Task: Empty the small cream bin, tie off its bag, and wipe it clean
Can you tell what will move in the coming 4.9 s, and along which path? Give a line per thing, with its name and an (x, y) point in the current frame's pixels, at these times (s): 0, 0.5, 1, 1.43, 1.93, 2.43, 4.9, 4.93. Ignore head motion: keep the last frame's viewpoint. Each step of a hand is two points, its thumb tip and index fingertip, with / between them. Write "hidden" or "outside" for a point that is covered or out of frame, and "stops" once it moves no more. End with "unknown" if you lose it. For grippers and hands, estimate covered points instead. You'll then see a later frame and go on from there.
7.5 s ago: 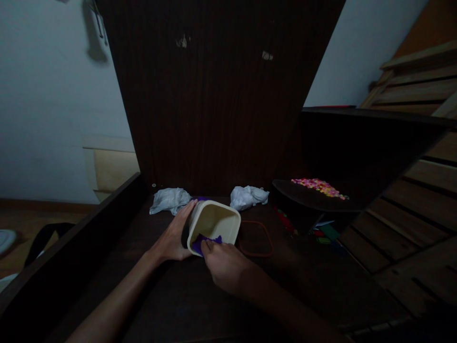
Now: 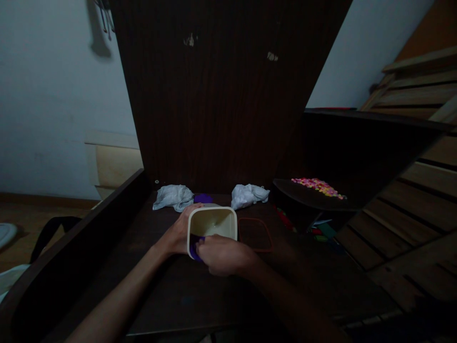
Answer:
small cream bin: (212, 232) (214, 233) (212, 231) (210, 227) (217, 210) (210, 223) (212, 228) (212, 227)
purple wiping cloth: (196, 250) (196, 249) (196, 248) (206, 247) (201, 227) (193, 244) hidden hidden
left hand: (204, 246)/(202, 209) (206, 249)/(204, 210) (204, 246)/(202, 208) (203, 243)/(201, 205) (201, 231)/(196, 202) (205, 236)/(196, 203) (207, 243)/(200, 207) (207, 244)/(200, 207)

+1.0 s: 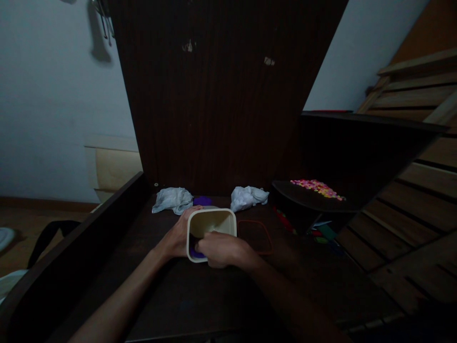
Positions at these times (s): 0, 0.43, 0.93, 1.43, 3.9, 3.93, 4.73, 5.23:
small cream bin: (211, 233) (209, 229) (216, 212) (209, 225) (211, 230) stops
purple wiping cloth: (196, 252) (206, 251) (200, 230) (192, 247) hidden hidden hidden (216, 222)
left hand: (204, 249)/(201, 211) (202, 246)/(200, 208) (200, 234)/(195, 205) (204, 238)/(195, 206) (206, 246)/(199, 209) (206, 247)/(199, 210) stops
right hand: (209, 256)/(204, 259) (220, 263)/(208, 255) (208, 241)/(201, 235) (204, 253)/(190, 251) unknown

